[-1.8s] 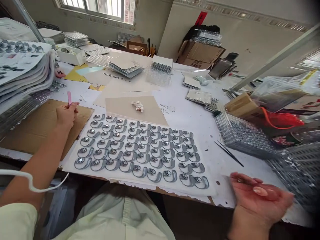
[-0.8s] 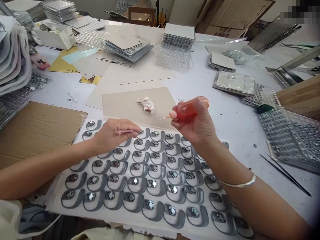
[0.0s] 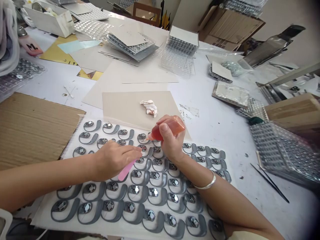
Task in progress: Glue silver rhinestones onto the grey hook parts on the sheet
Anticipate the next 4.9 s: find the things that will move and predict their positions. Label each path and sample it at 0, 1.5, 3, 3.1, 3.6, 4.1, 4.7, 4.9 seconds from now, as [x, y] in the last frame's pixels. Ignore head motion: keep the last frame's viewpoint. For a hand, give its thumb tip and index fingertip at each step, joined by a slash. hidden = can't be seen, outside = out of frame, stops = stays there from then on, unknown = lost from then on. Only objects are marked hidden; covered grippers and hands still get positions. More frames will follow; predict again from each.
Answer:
pink tweezers: [130, 166] [124, 188] [123, 189] [122, 189] [123, 189] [122, 190] [120, 187] [118, 185]
red glue squeeze bottle: [167, 129] [159, 135] [163, 133] [163, 133] [162, 135] [163, 137] [164, 140] [164, 141]
left hand: [135, 156]/[143, 156] [134, 163]/[137, 164] [135, 163]/[137, 164] [135, 163]/[136, 164] [134, 163]/[137, 163] [132, 163]/[136, 163] stops
right hand: [161, 123]/[159, 126] [147, 131]/[151, 141] [153, 128]/[156, 137] [152, 128]/[156, 137] [149, 131]/[154, 139] [149, 134]/[154, 139] [147, 138]/[154, 143] [147, 139]/[155, 144]

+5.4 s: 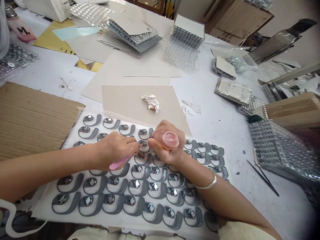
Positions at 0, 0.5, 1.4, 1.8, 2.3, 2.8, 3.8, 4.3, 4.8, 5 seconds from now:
pink tweezers: [122, 161] [123, 153] [122, 142] [122, 143] [122, 143] [122, 142] [122, 152] stops
red glue squeeze bottle: [166, 139] [165, 139] [165, 139] [170, 130] [166, 130] [187, 102] [171, 137] [173, 136] [173, 136] [196, 120]
left hand: [131, 149]/[134, 152] [133, 147]/[137, 151] [135, 144]/[135, 145] [134, 145]/[135, 145] [134, 144]/[135, 145] [137, 144]/[137, 143] [133, 149]/[138, 150] [133, 149]/[137, 150] [133, 150]/[138, 150] [136, 149]/[139, 149]
right hand: [147, 138]/[154, 141] [147, 137]/[153, 141] [147, 138]/[151, 140] [157, 125]/[161, 135] [153, 126]/[158, 136] [206, 81]/[185, 99] [165, 130]/[164, 139] [164, 130]/[164, 140] [167, 128]/[168, 137] [202, 106]/[192, 117]

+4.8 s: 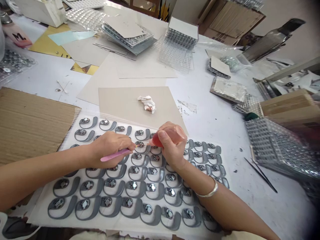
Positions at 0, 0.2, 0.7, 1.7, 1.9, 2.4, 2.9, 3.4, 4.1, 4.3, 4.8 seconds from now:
pink tweezers: [118, 154] [119, 153] [124, 153] [122, 167] stops
red glue squeeze bottle: [167, 137] [189, 120] [174, 107] [155, 116] [156, 116] [156, 117] [156, 117] [157, 116] [158, 117] [158, 120] [159, 123]
left hand: [129, 151]/[134, 152] [132, 150]/[135, 150] [131, 143]/[138, 143] [134, 146]/[134, 147] [132, 146]/[135, 147] [133, 146]/[135, 147] [132, 145]/[134, 147] [132, 145]/[133, 148] [132, 144]/[134, 146] stops
right hand: [161, 129]/[163, 137] [194, 106]/[186, 117] [168, 97]/[171, 105] [144, 112]/[149, 122] [144, 112]/[150, 120] [145, 112]/[150, 121] [146, 112]/[151, 122] [148, 111]/[151, 120] [148, 113]/[151, 123] [146, 116]/[150, 123] [144, 121]/[151, 126]

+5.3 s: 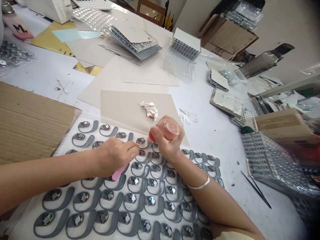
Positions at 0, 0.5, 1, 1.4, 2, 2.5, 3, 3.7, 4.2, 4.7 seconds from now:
pink tweezers: [121, 171] [123, 156] [122, 155] [122, 153] [121, 146] [121, 141] [121, 141] [122, 144] [122, 144] [125, 144]
red glue squeeze bottle: [165, 131] [164, 124] [165, 125] [164, 126] [164, 127] [164, 133] [165, 134] [165, 106] stops
crumpled stained white tissue: [150, 109] [150, 109] [150, 109] [150, 109] [150, 109] [150, 109] [150, 109] [150, 109] [145, 115] [142, 141]
left hand: [130, 151]/[133, 153] [134, 147]/[136, 149] [133, 147]/[135, 150] [132, 146]/[135, 149] [132, 144]/[134, 146] stops
right hand: [153, 124]/[157, 134] [156, 116]/[160, 126] [157, 116]/[161, 126] [157, 117]/[159, 126] [157, 119]/[161, 129] [154, 126]/[154, 136] [155, 127]/[156, 136] [159, 114]/[164, 108] [149, 114]/[148, 115] [145, 142]/[144, 142]

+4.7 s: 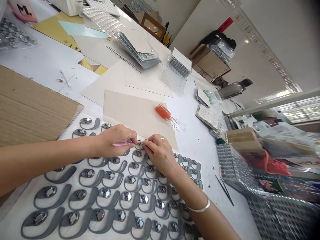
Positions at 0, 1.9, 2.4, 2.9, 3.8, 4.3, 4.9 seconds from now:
pink tweezers: [126, 143] hidden [146, 166] [138, 177] stops
red glue squeeze bottle: [163, 112] [163, 107] [191, 129] [182, 138] [177, 140] stops
crumpled stained white tissue: [142, 142] [156, 127] stops
right hand: [143, 143]/[142, 144] [162, 111]/[165, 107] [197, 118]/[181, 124] [174, 134]/[172, 140] [170, 134]/[168, 140] stops

